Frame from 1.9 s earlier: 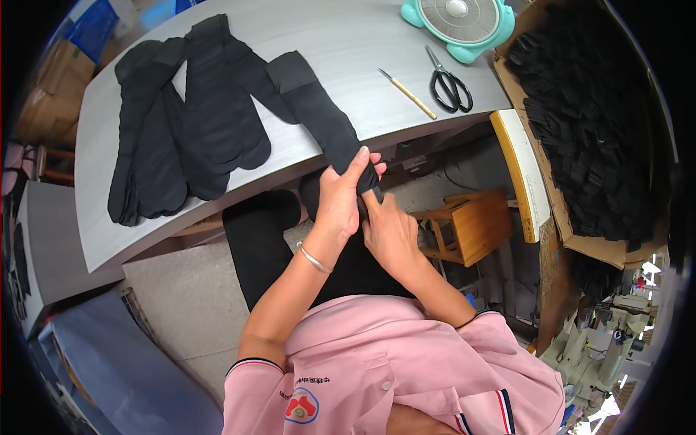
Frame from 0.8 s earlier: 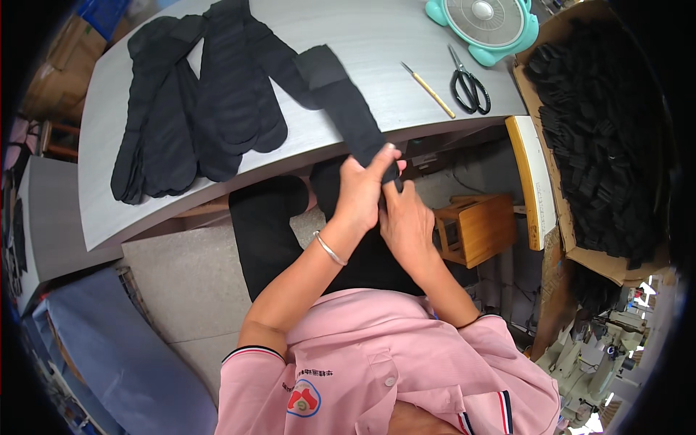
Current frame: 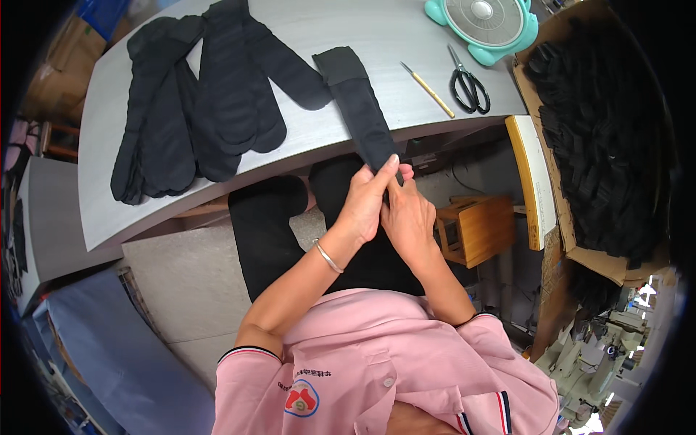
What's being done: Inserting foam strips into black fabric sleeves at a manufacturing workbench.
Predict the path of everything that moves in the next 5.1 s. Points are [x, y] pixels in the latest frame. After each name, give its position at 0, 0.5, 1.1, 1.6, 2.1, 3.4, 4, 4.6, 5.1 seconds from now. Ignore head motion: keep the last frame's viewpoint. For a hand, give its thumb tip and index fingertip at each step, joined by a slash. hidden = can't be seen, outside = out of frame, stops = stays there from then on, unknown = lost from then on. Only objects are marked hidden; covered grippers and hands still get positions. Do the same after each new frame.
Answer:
black fabric sleeve: [363, 111] [362, 120] [353, 119] [353, 120] [350, 132] [363, 115] [363, 130] [365, 125] [362, 122]
gray foam strip: hidden hidden [395, 193] [396, 194] [377, 209] [389, 220] [376, 237] [380, 234] [375, 230]
left hand: [392, 149]/[403, 158] [376, 133]/[391, 144] [369, 131]/[385, 143] [374, 139]/[388, 150] [373, 147]/[386, 156] [386, 140]/[393, 145] [388, 188]/[395, 186] [339, 149]/[386, 158] [370, 148]/[389, 159]
right hand: [388, 199]/[389, 172] [386, 204]/[387, 177] [387, 220]/[381, 182] [390, 221]/[387, 183] [383, 213]/[379, 179] [341, 62]/[346, 76] [340, 61]/[352, 77] [345, 56]/[351, 72] [342, 55]/[358, 73]

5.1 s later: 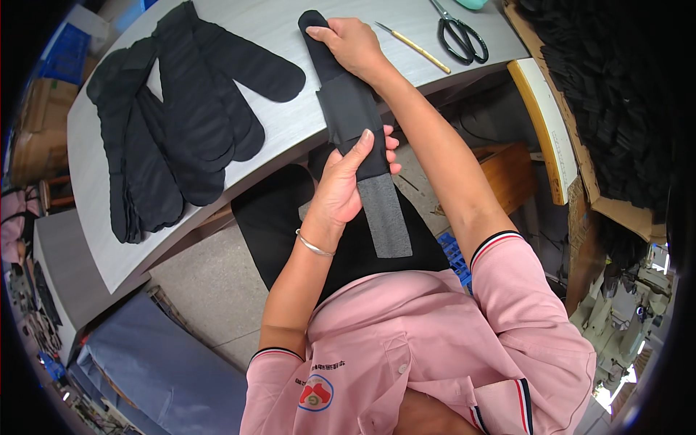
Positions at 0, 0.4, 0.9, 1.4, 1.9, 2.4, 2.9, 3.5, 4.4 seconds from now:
black fabric sleeve: [347, 98] [348, 110] [347, 112] [346, 112] [348, 111] [350, 116] [350, 117] [336, 119] [354, 80]
gray foam strip: [385, 213] [387, 230] [376, 225] [386, 224] [390, 221] [388, 221] hidden hidden hidden
left hand: [360, 127]/[385, 133] [383, 179]/[397, 185] [320, 155]/[381, 149] [376, 162]/[392, 167] [373, 146]/[390, 147] [375, 153]/[395, 152] [381, 171]/[394, 166] [332, 214]/[328, 196] [350, 158]/[327, 140]
right hand: [307, 30]/[331, 44] [306, 29]/[330, 41] [309, 30]/[329, 42] [302, 27]/[318, 31] [298, 23]/[316, 27] [297, 15]/[313, 20] [302, 4]/[316, 9] outside/[320, 4] [370, 141]/[375, 164]

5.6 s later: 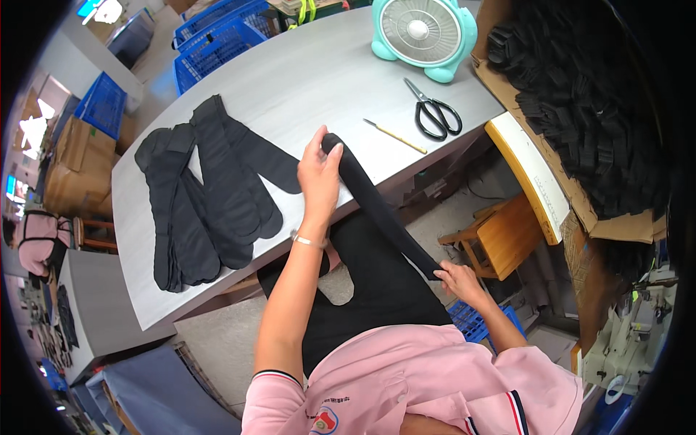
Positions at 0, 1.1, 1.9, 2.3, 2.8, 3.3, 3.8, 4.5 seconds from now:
black fabric sleeve: [377, 209] [381, 236] [367, 228] [377, 234] [395, 229] [393, 248] stops
wooden-handled awl: [397, 137] [397, 137] [386, 219] [391, 233] [394, 233] [397, 232] [389, 240] [487, 215]
left hand: [338, 146]/[323, 132] [354, 218]/[354, 205] [364, 229]/[366, 213] [378, 237]/[380, 221] [382, 236]/[380, 199] [381, 244]/[379, 227] [378, 245]/[381, 228] [386, 245]/[386, 228]
right hand: [438, 274]/[446, 277] [371, 217]/[367, 208] [397, 221]/[385, 208] [402, 235]/[392, 222] [404, 229]/[408, 226] [406, 236]/[398, 218] [406, 241]/[394, 233] [411, 240]/[401, 234]

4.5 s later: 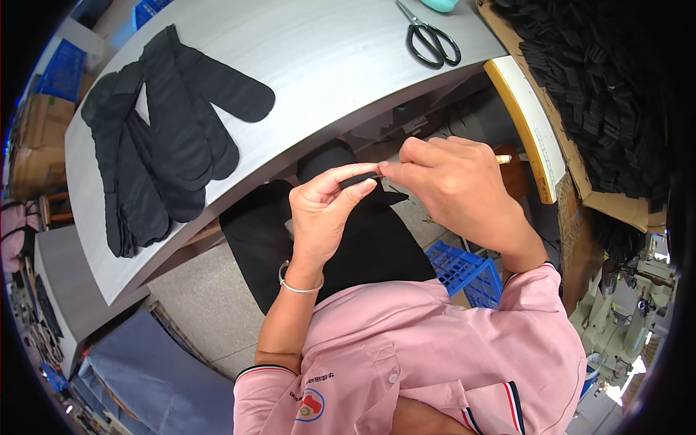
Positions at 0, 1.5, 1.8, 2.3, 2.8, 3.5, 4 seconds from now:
black fabric sleeve: [372, 185] [327, 115] [332, 116] [318, 105] [321, 120] [321, 129] [334, 110]
wooden-handled awl: [500, 160] [384, 164] [398, 193] [383, 210] [387, 202] [412, 201] [437, 223]
left hand: [369, 185]/[368, 164] [331, 53]/[301, 29] [333, 48]/[296, 25] [348, 163]/[338, 150] [338, 166]/[349, 174] [347, 154]/[359, 162] [345, 121]/[367, 126]
right hand: [402, 179]/[390, 172] [352, 177]/[351, 186] [370, 192]/[369, 202] [389, 197]/[369, 166] [361, 201]/[365, 178] [387, 200]/[390, 170] [411, 203]/[415, 185]

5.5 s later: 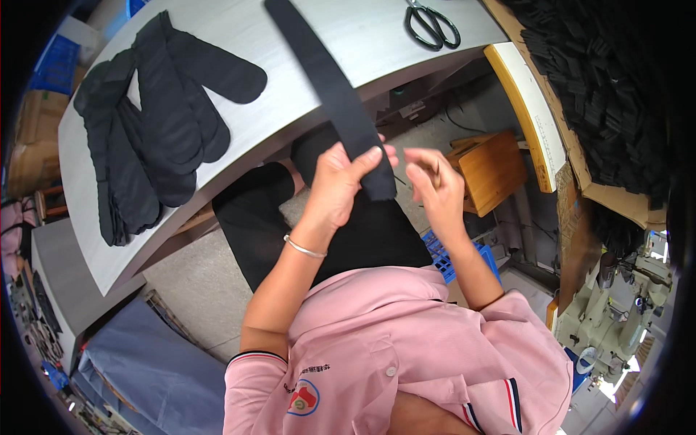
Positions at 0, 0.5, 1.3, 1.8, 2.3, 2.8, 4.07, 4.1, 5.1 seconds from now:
black fabric sleeve: [338, 98] [442, 93] hidden hidden hidden hidden hidden hidden hidden
wooden-handled awl: hidden [469, 105] [453, 273] [396, 57] [361, 17] stops
black fabric sleeve: [209, 65] [209, 65] [209, 65] [209, 65] [191, 51] [255, 27] [262, 31] stops
left hand: [379, 151]/[380, 141] [410, 223]/[413, 218] [246, 103]/[245, 97] [220, 91]/[204, 77] [203, 74]/[171, 69] [235, 62]/[205, 51] [275, 78]/[252, 53] [276, 78]/[252, 53] [280, 69]/[253, 49]
right hand: [404, 167]/[405, 158] [435, 109]/[438, 109] [444, 270]/[450, 265] [375, 54]/[365, 33] [227, 86]/[215, 58] [301, 102]/[293, 65] [639, 95]/[643, 97] [638, 96]/[643, 96] [597, 125]/[618, 123]

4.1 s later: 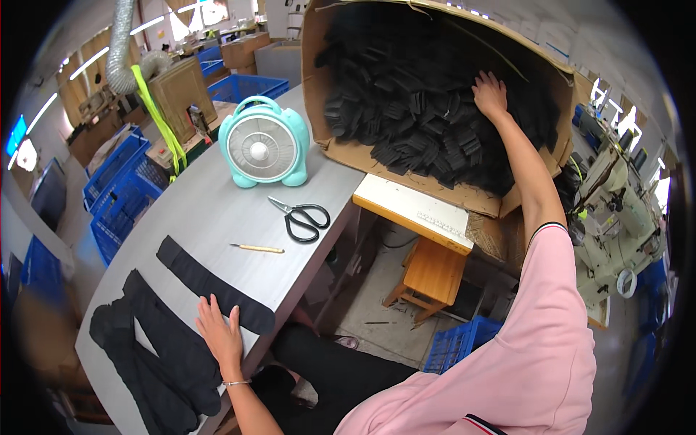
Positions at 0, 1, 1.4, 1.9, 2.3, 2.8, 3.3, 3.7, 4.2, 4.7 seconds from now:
black fabric sleeve: [212, 287] [212, 287] [212, 287] [212, 287] [212, 287] [212, 287] [212, 287] [212, 287] [225, 307] [211, 309]
gray foam strip: hidden [469, 129] [266, 288] [277, 326] [293, 326] [319, 331] [325, 310] [327, 303] [293, 302] [289, 332]
left hand: [234, 310]/[210, 297] [234, 304]/[209, 294] [218, 305]/[207, 296] [225, 305]/[190, 291] [235, 307]/[214, 293] [235, 310]/[215, 294] [239, 317]/[218, 303] [277, 340]/[259, 325] [279, 332]/[268, 322] [250, 338]/[249, 332]
right hand: [475, 87]/[478, 79] [450, 176]/[464, 150] [356, 367]/[355, 361] [374, 362]/[366, 359] [393, 339]/[388, 336] [260, 335]/[252, 318] [274, 306]/[268, 293] [279, 315]/[271, 302] [295, 314]/[292, 288] [290, 334]/[279, 316]

